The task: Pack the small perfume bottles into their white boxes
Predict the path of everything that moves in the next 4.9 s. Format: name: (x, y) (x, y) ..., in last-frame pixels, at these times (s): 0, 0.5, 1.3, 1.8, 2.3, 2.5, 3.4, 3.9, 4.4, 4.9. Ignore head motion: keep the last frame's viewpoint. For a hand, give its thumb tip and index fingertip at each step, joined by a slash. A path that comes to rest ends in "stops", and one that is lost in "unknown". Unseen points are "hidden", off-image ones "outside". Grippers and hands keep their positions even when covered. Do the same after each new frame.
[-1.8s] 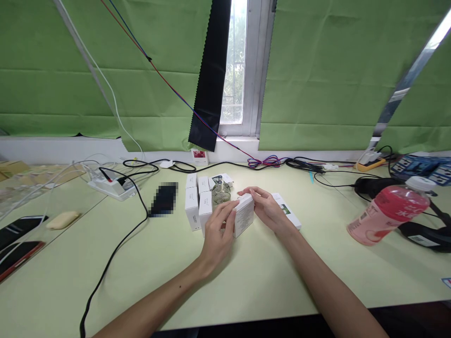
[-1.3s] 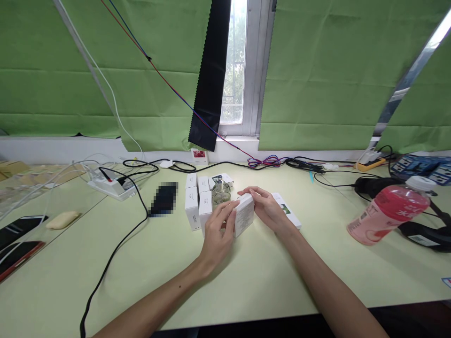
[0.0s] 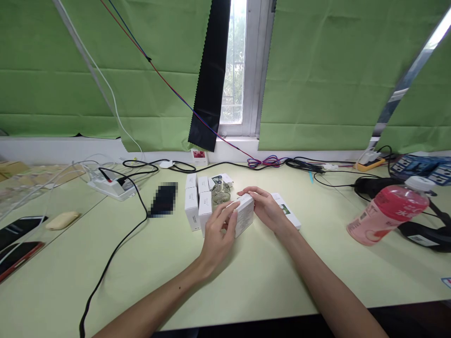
left hand: (236, 212)/(242, 203) (237, 214)/(243, 205) (237, 214)/(245, 205) (236, 215)/(244, 205) (240, 217)/(244, 205) (243, 221)/(246, 205) stops

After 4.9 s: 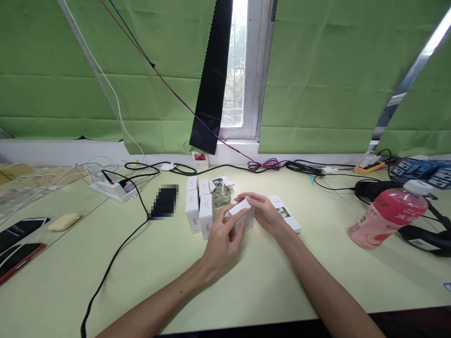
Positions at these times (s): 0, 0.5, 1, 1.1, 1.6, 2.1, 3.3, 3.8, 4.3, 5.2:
white perfume box with brown picture: (242, 216) (242, 216) (243, 216) (243, 216) (242, 217) (243, 216) (247, 213) (247, 212) (244, 206) (243, 199)
left hand: (242, 224)/(249, 209) (241, 224)/(249, 209) (241, 224)/(249, 209) (240, 224)/(249, 210) (239, 224)/(248, 210) (240, 223)/(244, 206) (246, 227)/(240, 210) (244, 226)/(239, 211) (246, 229)/(240, 239) (249, 240)/(242, 249)
right hand: (246, 197)/(241, 198) (246, 197)/(241, 198) (246, 198)/(240, 198) (246, 198)/(241, 198) (244, 200)/(240, 200) (245, 195)/(241, 194) (255, 189)/(252, 194) (248, 198)/(248, 192) (237, 206)/(237, 192) (241, 204)/(241, 186)

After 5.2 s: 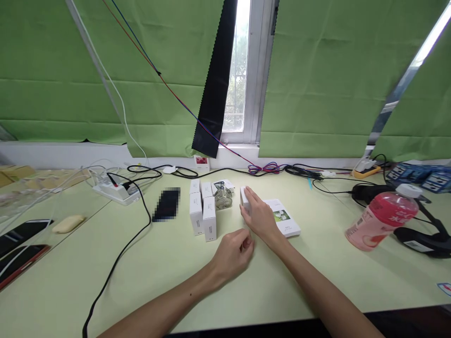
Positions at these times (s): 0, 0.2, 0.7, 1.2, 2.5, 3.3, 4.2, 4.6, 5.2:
white perfume box with brown picture: (245, 201) (245, 200) (246, 190) (250, 189) (252, 183) stops
left hand: (251, 242)/(245, 250) (251, 242)/(245, 251) (252, 241)/(247, 249) (252, 242)/(247, 251) (254, 247)/(249, 256) (256, 252)/(250, 259) (261, 251)/(249, 261) (262, 254)/(252, 265) (263, 257)/(254, 267)
right hand: (243, 206)/(243, 189) (243, 211)/(243, 188) (252, 197)/(244, 180) (258, 190)/(250, 175) (222, 193)/(224, 186) (225, 193)/(223, 193) (238, 189)/(233, 183) (235, 198)/(229, 182) (234, 195)/(230, 185)

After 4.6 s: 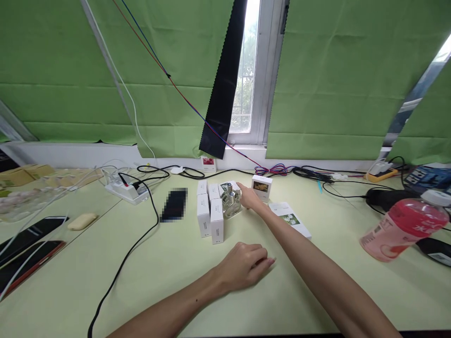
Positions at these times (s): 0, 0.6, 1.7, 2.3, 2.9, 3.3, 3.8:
white perfume box with green picture: (231, 188) (231, 189) (232, 188) (233, 179) (243, 187) (253, 199) (256, 210)
left hand: (271, 260)/(260, 271) (272, 263)/(262, 273) (272, 265)/(262, 274) (273, 266)/(261, 275) (272, 265)/(263, 274) (271, 262)/(262, 272) (263, 245)/(261, 252)
right hand: (242, 200)/(236, 183) (240, 197)/(236, 186) (243, 194)/(237, 183) (245, 187)/(236, 174) (251, 188)/(240, 178) (266, 193)/(255, 187) (276, 197)/(273, 197)

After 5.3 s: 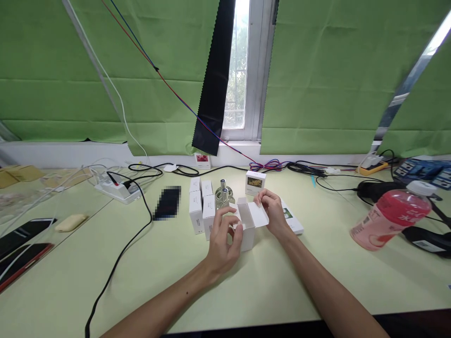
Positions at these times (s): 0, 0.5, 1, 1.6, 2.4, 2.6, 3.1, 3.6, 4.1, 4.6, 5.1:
white perfume box with green picture: (246, 226) (246, 225) (246, 223) (246, 222) (247, 221) (248, 221) (249, 218) (248, 213) (247, 209) (246, 211) (246, 214)
left hand: (238, 224)/(241, 225) (245, 227)/(244, 224) (248, 230)/(249, 217) (248, 229)/(252, 215) (248, 229)/(249, 222) (248, 230)/(250, 219) (251, 233)/(250, 219) (255, 236)/(254, 215) (258, 242)/(258, 216) (252, 242)/(257, 229) (236, 221)/(241, 207)
right hand: (260, 202)/(262, 202) (260, 202)/(260, 203) (256, 202)/(257, 203) (253, 202)/(255, 202) (249, 203)/(251, 202) (250, 202)/(252, 201) (259, 190)/(249, 194) (260, 187)/(252, 189) (258, 192)/(259, 193) (257, 192)/(256, 193) (256, 193)/(255, 193)

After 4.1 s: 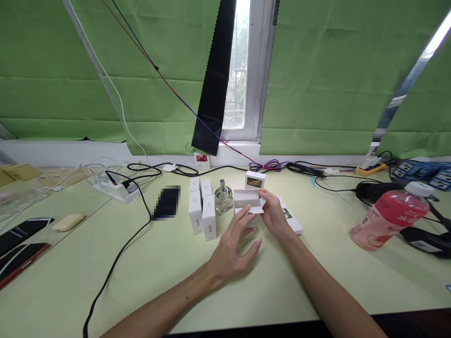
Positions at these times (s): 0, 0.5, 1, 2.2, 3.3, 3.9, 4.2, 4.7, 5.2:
white perfume box with green picture: (247, 209) (246, 211) (246, 214) (245, 216) (249, 218) (251, 225) (250, 229) stops
left hand: (257, 242)/(258, 216) (251, 242)/(256, 229) (236, 221)/(241, 208) (243, 224)/(240, 229) (248, 227)/(254, 216) (254, 239)/(256, 222) (255, 244)/(260, 226) (257, 247)/(262, 237) (255, 246)/(260, 244)
right hand: (257, 192)/(259, 193) (256, 192)/(256, 193) (255, 193)/(255, 193) (253, 197)/(252, 196) (255, 191)/(252, 195) (259, 187)/(256, 194) (256, 187)/(256, 192) (225, 195)/(225, 191) (217, 201)/(219, 197)

